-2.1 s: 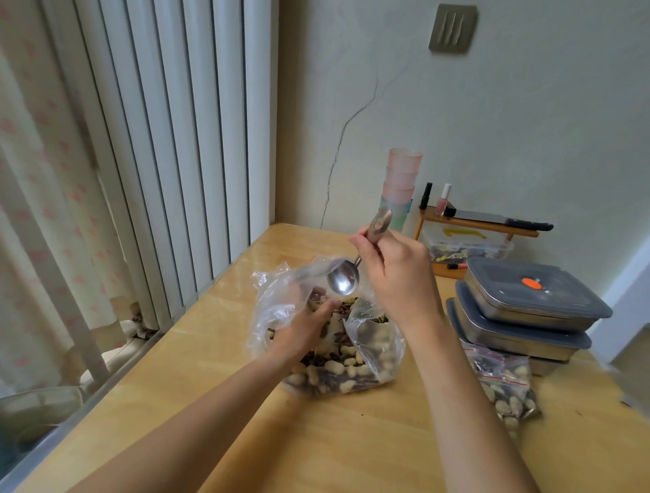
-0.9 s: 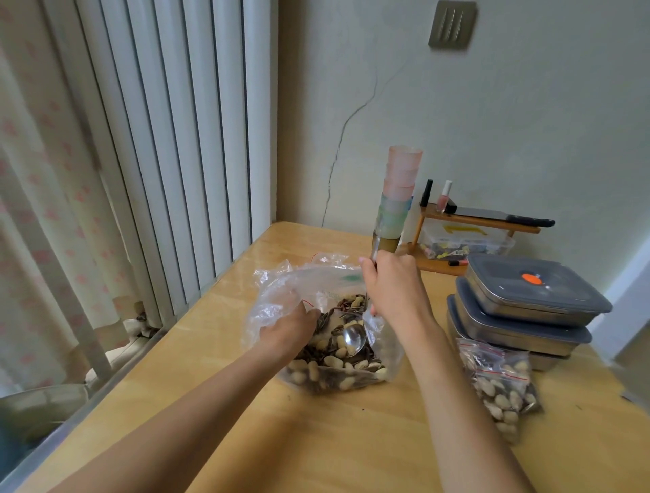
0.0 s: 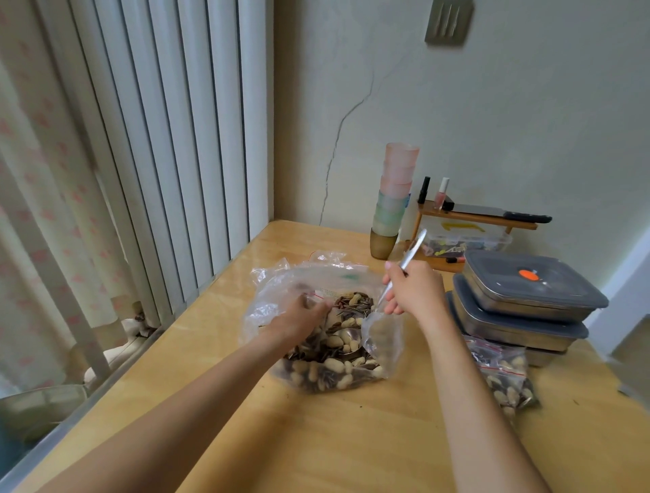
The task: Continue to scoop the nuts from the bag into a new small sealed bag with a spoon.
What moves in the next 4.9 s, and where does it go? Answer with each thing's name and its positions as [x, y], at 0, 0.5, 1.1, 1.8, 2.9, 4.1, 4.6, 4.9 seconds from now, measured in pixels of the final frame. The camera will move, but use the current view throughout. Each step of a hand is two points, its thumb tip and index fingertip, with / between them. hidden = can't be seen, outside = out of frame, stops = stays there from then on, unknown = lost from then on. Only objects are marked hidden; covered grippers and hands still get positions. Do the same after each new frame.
long-handled metal spoon: [389, 288] [408, 273] [355, 251] [366, 247] [373, 272] [401, 331] stops
left hand: [331, 300]/[320, 314] [331, 318]/[319, 309] [345, 310]/[323, 297] [341, 300]/[325, 284] [337, 324]/[323, 286] [331, 327]/[332, 313] [341, 322]/[332, 311] [336, 323]/[340, 317]
right hand: [393, 262]/[389, 282] [423, 245]/[410, 264] [350, 228]/[356, 238] [369, 221]/[374, 236] [345, 303]/[343, 310] [322, 307]/[325, 304] [351, 301]/[333, 294] [327, 308]/[326, 306]

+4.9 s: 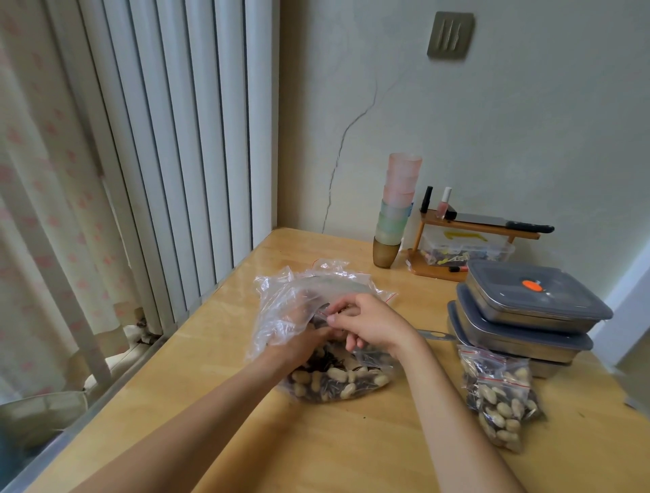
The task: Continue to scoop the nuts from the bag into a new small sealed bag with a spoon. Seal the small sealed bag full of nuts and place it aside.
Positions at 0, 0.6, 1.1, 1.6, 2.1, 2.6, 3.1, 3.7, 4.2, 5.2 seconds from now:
long-handled metal spoon: [421, 333] [421, 333] [421, 333] [421, 333] [421, 333] [421, 333] [421, 333] [357, 295] [360, 302] hidden
large clear plastic bag of nuts: [325, 343] [325, 343] [325, 343] [325, 343] [325, 343] [325, 343] [326, 344] [318, 338] [318, 336] [312, 336]
small zip bag with red seal: [325, 325] [325, 334] [353, 332] [491, 423] [527, 418] [522, 410] stops
left hand: [339, 333]/[343, 326] [328, 311]/[333, 318] [358, 313]/[355, 325] [495, 435]/[476, 405] [516, 444]/[502, 403] [463, 385]/[466, 377] [304, 289]/[300, 305] [267, 291]/[271, 279] [317, 306]/[311, 312] [317, 298]/[329, 307]
right hand: [331, 317]/[330, 315] [333, 318]/[335, 319] [367, 311]/[368, 317] [504, 402]/[506, 410] [559, 397]/[556, 405] [525, 352]/[514, 352] [392, 317]/[398, 329] [372, 296]/[372, 311] [374, 316]/[375, 323] [316, 313]/[318, 306]

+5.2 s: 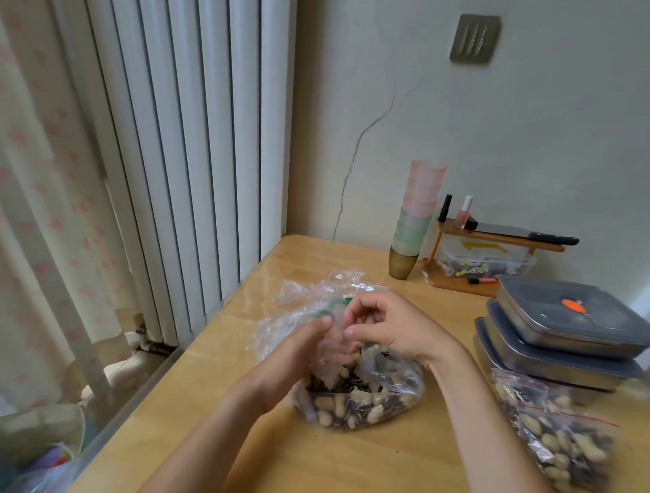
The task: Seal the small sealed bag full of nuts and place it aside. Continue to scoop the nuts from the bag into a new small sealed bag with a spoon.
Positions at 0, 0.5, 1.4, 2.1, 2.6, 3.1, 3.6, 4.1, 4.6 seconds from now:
long-handled metal spoon: hidden hidden [456, 352] [418, 347] [395, 344] [368, 304] [416, 289] [399, 304] [376, 305]
small zip bag with red seal: [335, 343] [329, 336] [323, 330] [328, 340] [330, 357] [325, 354] [333, 346] [324, 351] [316, 354]
left hand: [345, 318]/[354, 326] [345, 347]/[340, 321] [331, 345]/[317, 315] [353, 355]/[331, 342] [352, 368]/[335, 345] [344, 355]/[326, 341] [346, 347]/[332, 337] [325, 353]/[317, 336] [338, 365]/[304, 338]
right hand: [343, 335]/[346, 327] [347, 321]/[335, 340] [335, 322]/[341, 325] [346, 307]/[342, 323] [428, 355]/[418, 348] [378, 284]/[378, 285] [429, 263]/[417, 285] [393, 282]/[393, 302] [373, 285]/[370, 310]

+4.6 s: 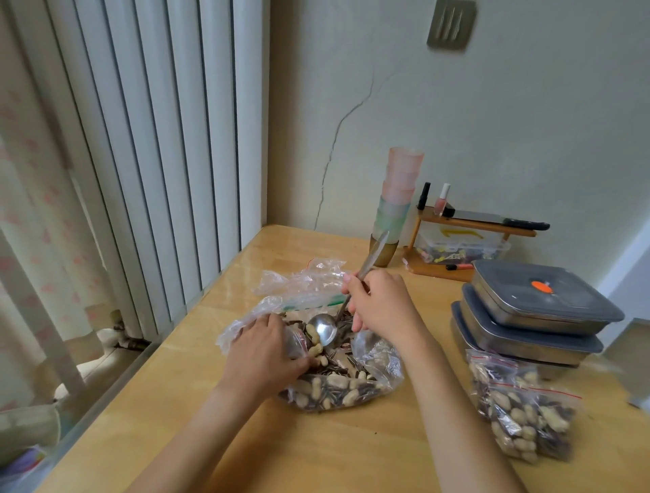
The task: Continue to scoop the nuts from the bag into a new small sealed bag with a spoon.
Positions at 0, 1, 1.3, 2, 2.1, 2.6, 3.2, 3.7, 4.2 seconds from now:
long-handled metal spoon: [351, 291] [362, 302] [392, 291] [364, 284] [359, 282] [378, 282] [377, 279] [364, 267] [360, 272]
small zip bag with red seal: [296, 343] [303, 336] [307, 334] [310, 335] [310, 333] [313, 332] [322, 339] [321, 334] [318, 332]
left hand: [318, 352]/[284, 327] [310, 347]/[294, 330] [305, 340]/[296, 328] [319, 343]/[299, 329] [318, 342]/[299, 326] [334, 348]/[306, 320] [345, 355]/[317, 326] [344, 333]/[318, 319] [344, 329]/[323, 318]
right hand: [350, 272]/[348, 297] [375, 282]/[367, 297] [405, 272]/[396, 286] [376, 250]/[371, 279] [370, 247]/[368, 279] [393, 247]/[386, 272] [382, 240]/[381, 264] [368, 231]/[372, 253] [364, 233]/[370, 258]

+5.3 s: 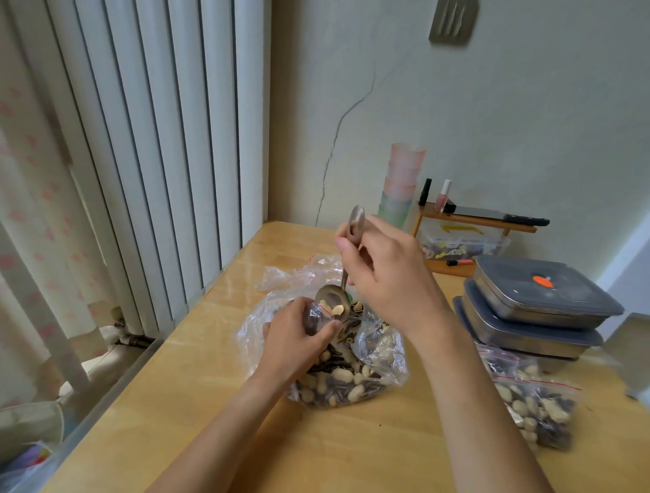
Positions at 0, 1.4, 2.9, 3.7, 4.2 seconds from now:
long-handled metal spoon: [345, 272] [370, 263] [360, 292] [354, 297] [379, 294]
small zip bag with red seal: [317, 322] [317, 315] [307, 306] stops
left hand: [341, 317]/[321, 308] [336, 316]/[315, 300] [325, 302]/[304, 288] stops
right hand: [345, 235]/[344, 243] [380, 228]/[377, 243] [349, 249]/[359, 270] [362, 266]/[357, 284] [393, 267]/[385, 280]

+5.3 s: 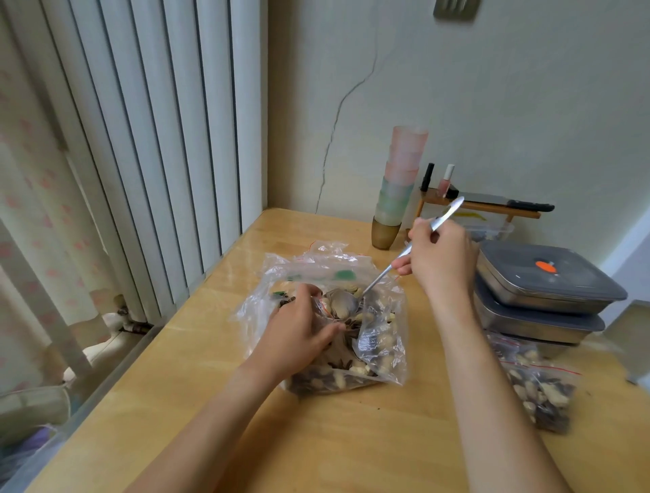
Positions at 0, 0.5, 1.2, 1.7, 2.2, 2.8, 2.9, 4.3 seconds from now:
long-handled metal spoon: [394, 263] [381, 248] [362, 239] [361, 240] [362, 243] [339, 238] [337, 240] [357, 295]
small zip bag with red seal: [323, 311] [319, 311] [315, 304] [315, 303] [317, 306] [308, 302] [307, 302] [319, 307]
left hand: [345, 320]/[319, 294] [347, 321]/[317, 294] [340, 302]/[309, 280] [339, 303]/[310, 283] [345, 308]/[316, 290] [332, 294]/[306, 281] [331, 293]/[305, 283] [344, 314]/[318, 288]
right hand: [427, 219]/[413, 238] [406, 197]/[396, 220] [381, 194]/[376, 215] [383, 194]/[377, 209] [384, 192]/[378, 212] [356, 202]/[355, 215] [356, 203]/[352, 214] [358, 279]/[364, 310]

